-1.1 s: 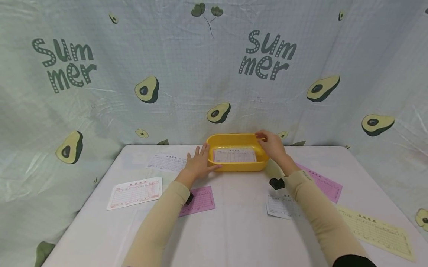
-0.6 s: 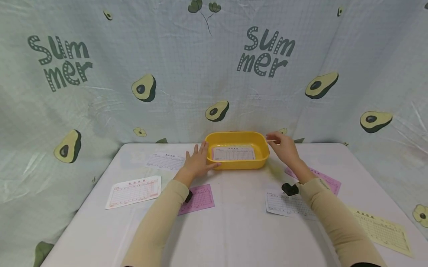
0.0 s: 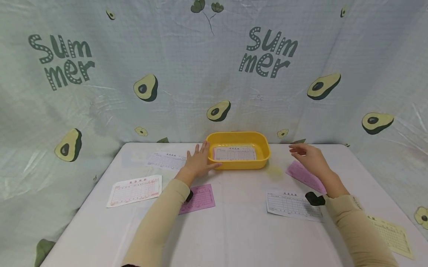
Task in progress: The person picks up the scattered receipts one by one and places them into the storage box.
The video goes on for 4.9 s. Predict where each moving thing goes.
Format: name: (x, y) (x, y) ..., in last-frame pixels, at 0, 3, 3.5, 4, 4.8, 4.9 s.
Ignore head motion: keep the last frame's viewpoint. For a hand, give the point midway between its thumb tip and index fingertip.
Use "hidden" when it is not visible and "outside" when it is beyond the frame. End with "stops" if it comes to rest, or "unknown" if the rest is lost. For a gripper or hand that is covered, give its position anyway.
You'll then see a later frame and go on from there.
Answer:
pink receipt: (309, 178) hidden (316, 170) (318, 158) (307, 145) (304, 144)

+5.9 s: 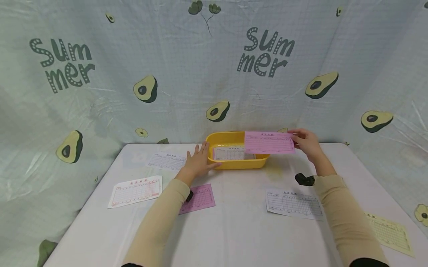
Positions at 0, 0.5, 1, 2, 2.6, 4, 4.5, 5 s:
pink receipt: (270, 143) (256, 144) (245, 146) (234, 150) (234, 154) stops
right hand: (286, 133) (273, 135) (261, 136) (249, 138) (248, 138) (257, 155) (268, 168) (285, 179)

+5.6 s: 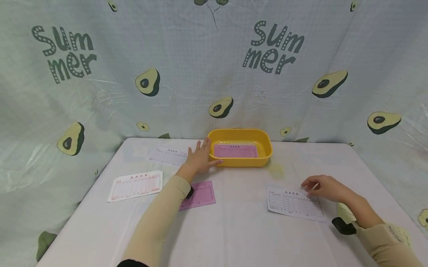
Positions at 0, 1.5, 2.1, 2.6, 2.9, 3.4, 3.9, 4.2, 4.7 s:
white receipt with dark print: (296, 204) (294, 207) (295, 203) (299, 197) (298, 193) (290, 179) (273, 155) (262, 146) (250, 141)
right hand: (302, 192) (313, 199) (313, 191) (315, 178) (316, 174) (309, 160) (294, 140) (283, 133) (271, 129)

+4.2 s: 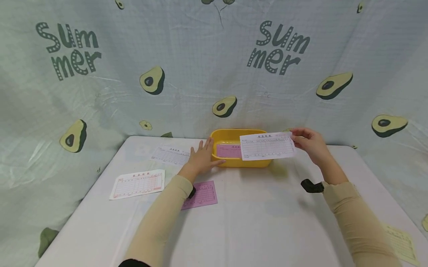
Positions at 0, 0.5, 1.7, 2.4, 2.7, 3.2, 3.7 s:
white receipt with dark print: (267, 146) (254, 141) (241, 144) (239, 147) (238, 150) stops
right hand: (287, 134) (274, 129) (258, 134) (255, 137) (255, 137) (260, 136) (270, 145)

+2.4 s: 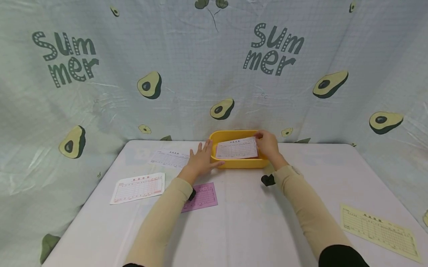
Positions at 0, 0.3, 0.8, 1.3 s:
right hand: (253, 137) (253, 138) (258, 137) (268, 146)

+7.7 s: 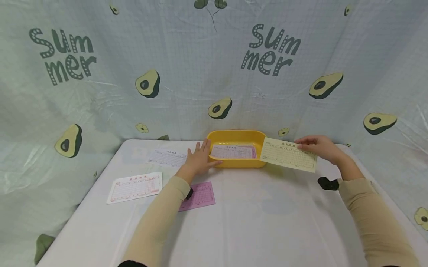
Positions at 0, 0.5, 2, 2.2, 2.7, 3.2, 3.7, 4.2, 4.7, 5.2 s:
yellow receipt: (289, 154) (269, 146) (236, 148) (236, 148) (233, 152) stops
right hand: (293, 146) (274, 138) (240, 138) (239, 139) (239, 144) (243, 142) (252, 142) (259, 146) (260, 147) unknown

